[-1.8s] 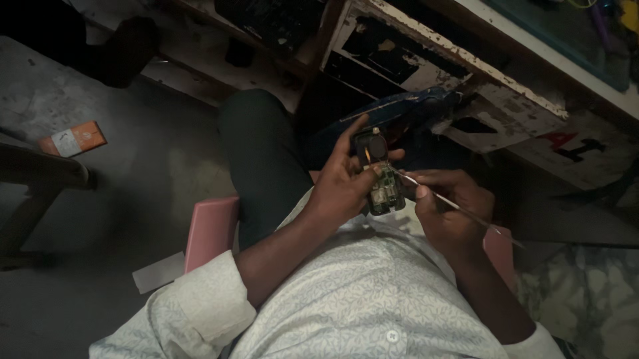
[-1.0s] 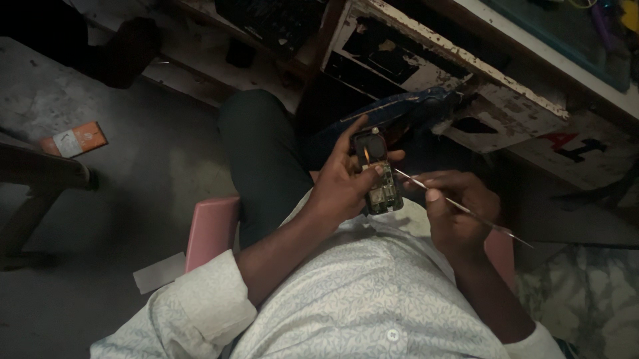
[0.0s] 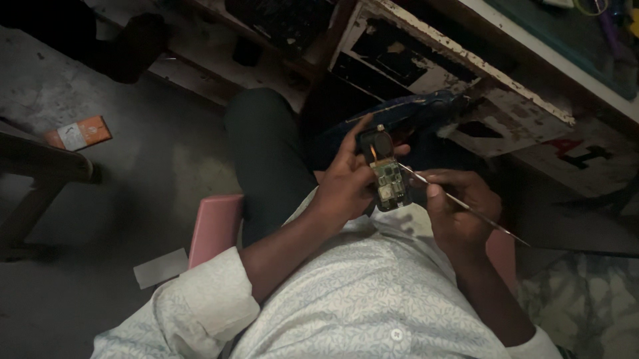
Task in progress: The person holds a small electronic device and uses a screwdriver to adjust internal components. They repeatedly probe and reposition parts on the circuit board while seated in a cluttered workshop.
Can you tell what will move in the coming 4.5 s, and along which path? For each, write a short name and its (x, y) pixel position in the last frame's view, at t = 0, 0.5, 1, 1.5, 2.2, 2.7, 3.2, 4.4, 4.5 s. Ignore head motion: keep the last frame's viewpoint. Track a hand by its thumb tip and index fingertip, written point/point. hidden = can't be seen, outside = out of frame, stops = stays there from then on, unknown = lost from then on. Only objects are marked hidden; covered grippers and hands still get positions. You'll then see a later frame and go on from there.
thin metal screwdriver tool: (463, 204) (450, 193) (435, 189) (438, 190) (438, 189) (439, 190) (442, 181) (453, 206) (453, 211)
left hand: (381, 161)/(369, 114) (368, 157)/(363, 117) (370, 167)/(368, 113) (374, 167)/(380, 127) (376, 168)/(391, 129) (384, 169)/(391, 131) (392, 172)/(392, 128) (387, 173)/(396, 135) (387, 173)/(394, 135)
right hand: (432, 184)/(432, 179) (429, 178)/(424, 171) (387, 203)/(414, 166) (390, 204)/(421, 169) (393, 203)/(422, 170) (397, 200)/(421, 169) (434, 193)/(423, 167) (420, 189)/(425, 178) (416, 189)/(422, 180)

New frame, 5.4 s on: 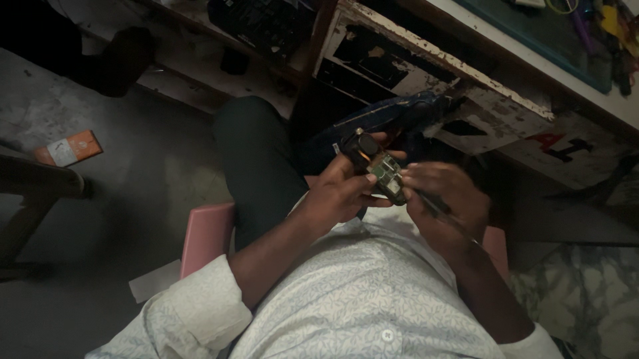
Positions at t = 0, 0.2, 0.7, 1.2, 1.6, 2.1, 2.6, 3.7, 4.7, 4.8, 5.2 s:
black keypad phone with exposed circuit board: (377, 168) (375, 167) (375, 167) (377, 168) (376, 168) (375, 166) (368, 178) (370, 189) (382, 196) (382, 193) (385, 187)
thin metal screwdriver tool: (438, 208) (431, 213) (433, 212) (438, 208) (438, 209) (432, 211) (451, 200) hidden hidden hidden hidden
white phone battery: (530, 3) (530, 3) (530, 3) (530, 3) (530, 3) (530, 3) (530, 3) (530, 3) (455, 114) (446, 128) (419, 167)
left hand: (374, 173)/(381, 135) (372, 172)/(379, 134) (373, 174)/(380, 134) (375, 175)/(381, 135) (373, 175)/(382, 134) (372, 174)/(380, 133) (370, 161)/(373, 144) (378, 175)/(378, 154) (383, 165)/(394, 163) (382, 171)/(391, 159) (389, 193)/(395, 154)
right hand: (403, 190)/(406, 179) (399, 194)/(401, 185) (402, 193)/(403, 183) (404, 190)/(405, 180) (405, 188)/(406, 179) (405, 195)/(407, 188) (421, 182)/(425, 173) (547, 133)/(502, 141) unknown

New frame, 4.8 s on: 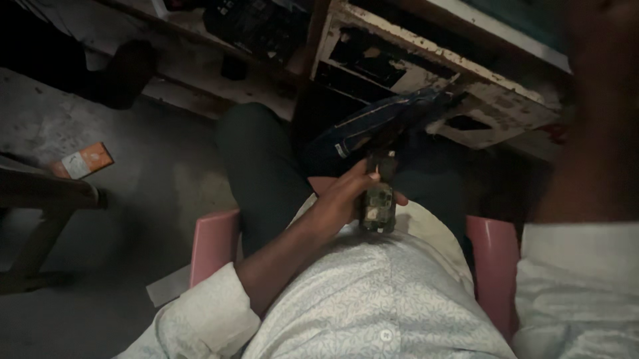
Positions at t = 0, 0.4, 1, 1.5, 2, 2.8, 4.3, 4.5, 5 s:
black keypad phone with exposed circuit board: (379, 192) (381, 186) (376, 185) (374, 185) (372, 186) (369, 186) (365, 187) (366, 184) (371, 177)
white phone battery: (437, 124) (412, 165) (382, 192) (376, 192) (374, 193) (369, 191) (363, 192) (364, 189) (368, 186)
left hand: (376, 171)/(387, 157) (385, 192)/(391, 152) (368, 174)/(378, 150) (368, 173)/(377, 152) (369, 177)/(374, 149) (363, 172)/(361, 144) (363, 171)/(356, 143) (362, 169)/(356, 138) (369, 181)/(360, 125)

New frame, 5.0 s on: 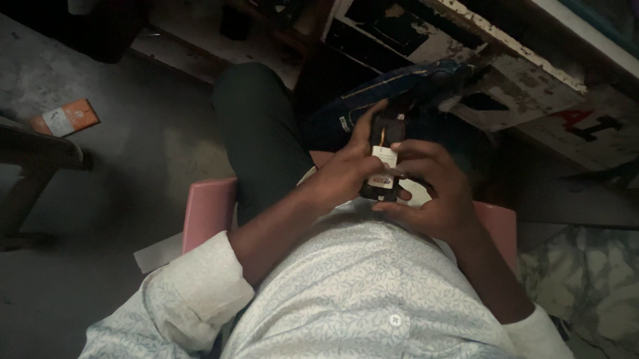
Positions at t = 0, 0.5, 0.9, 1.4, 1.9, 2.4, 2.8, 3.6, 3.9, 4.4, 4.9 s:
black keypad phone with exposed circuit board: (384, 159) (387, 153) (389, 154) (390, 155) (386, 153) (389, 158) (391, 160) (407, 158) stops
white phone battery: (382, 167) (387, 164) (388, 167) (389, 166) (386, 164) (388, 168) (388, 171) (410, 172) (411, 167) hidden hidden
left hand: (383, 162)/(377, 102) (390, 168)/(381, 92) (391, 174)/(382, 93) (393, 174)/(382, 97) (389, 171)/(379, 93) (389, 177)/(380, 95) (391, 178)/(387, 106) (400, 178)/(418, 150) (406, 179)/(409, 147) (405, 182)/(409, 133) (403, 173)/(405, 137)
right hand: (375, 215)/(395, 170) (380, 208)/(403, 158) (380, 208)/(401, 157) (383, 210)/(403, 156) (377, 208)/(395, 147) (382, 203)/(393, 149) (379, 206)/(397, 152) (382, 210)/(422, 150) (380, 198)/(422, 149) (384, 197)/(422, 146) (379, 204)/(416, 146)

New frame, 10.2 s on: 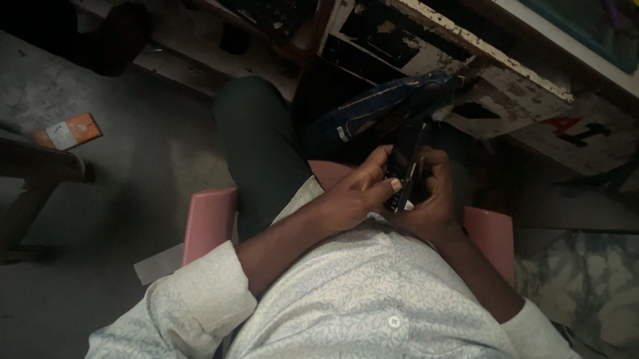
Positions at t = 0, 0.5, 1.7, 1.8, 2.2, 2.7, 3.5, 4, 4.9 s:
black keypad phone with exposed circuit board: (406, 168) (406, 167) (406, 167) (406, 167) (406, 167) (405, 166) (399, 166) (390, 162) (381, 165)
left hand: (398, 182)/(408, 153) (398, 181)/(408, 151) (399, 181)/(409, 152) (398, 181)/(407, 153) (398, 181)/(408, 151) (397, 180)/(406, 152) (398, 177)/(396, 145) (388, 157)/(407, 140) (370, 147)/(404, 174)
right hand: (375, 207)/(410, 158) (376, 207)/(412, 159) (373, 208)/(410, 157) (375, 208)/(409, 157) (375, 208)/(411, 158) (374, 206)/(410, 160) (374, 207)/(407, 156) (385, 209)/(398, 157) (397, 190)/(407, 180)

